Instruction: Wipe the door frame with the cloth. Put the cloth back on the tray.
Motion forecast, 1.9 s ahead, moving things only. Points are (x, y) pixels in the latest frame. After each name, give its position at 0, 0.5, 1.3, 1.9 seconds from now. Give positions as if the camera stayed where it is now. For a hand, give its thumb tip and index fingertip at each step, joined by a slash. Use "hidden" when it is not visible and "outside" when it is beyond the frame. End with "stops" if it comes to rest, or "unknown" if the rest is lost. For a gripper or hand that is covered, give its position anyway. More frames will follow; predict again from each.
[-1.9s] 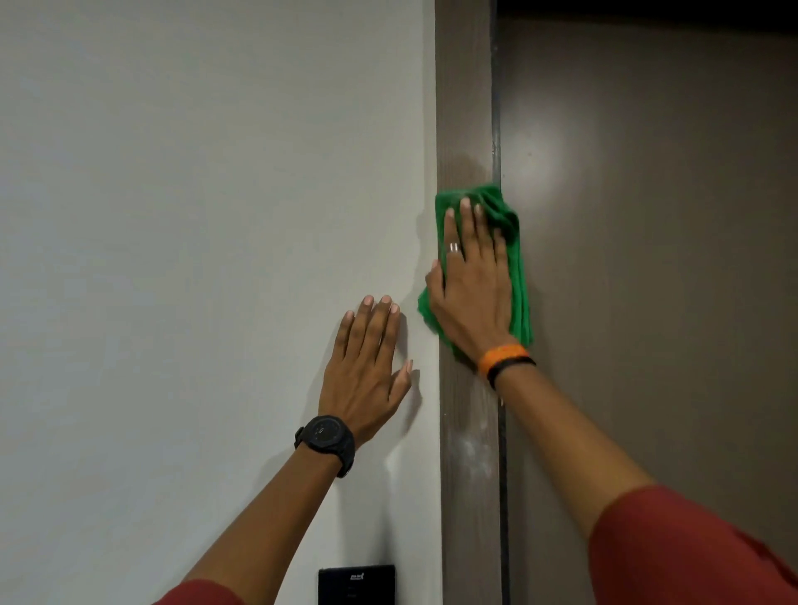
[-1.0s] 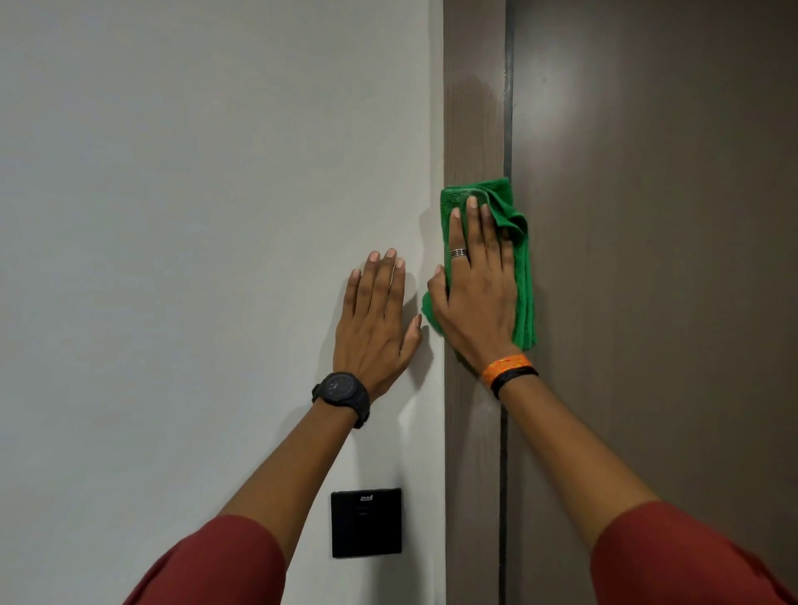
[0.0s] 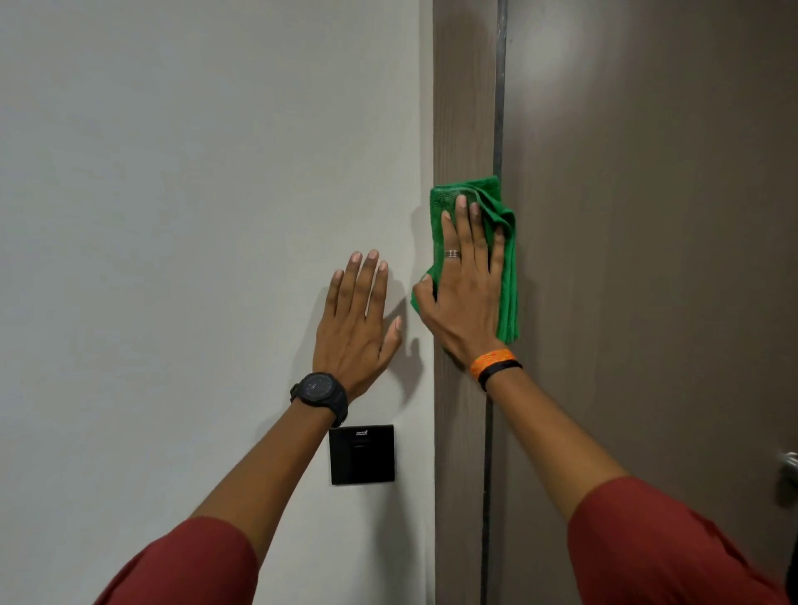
green cloth: (469, 258) (464, 401) outside outside
left hand: (394, 314)/(377, 262) (405, 398)/(394, 348) outside outside
right hand: (432, 278)/(455, 212) (448, 410)/(442, 371) outside outside

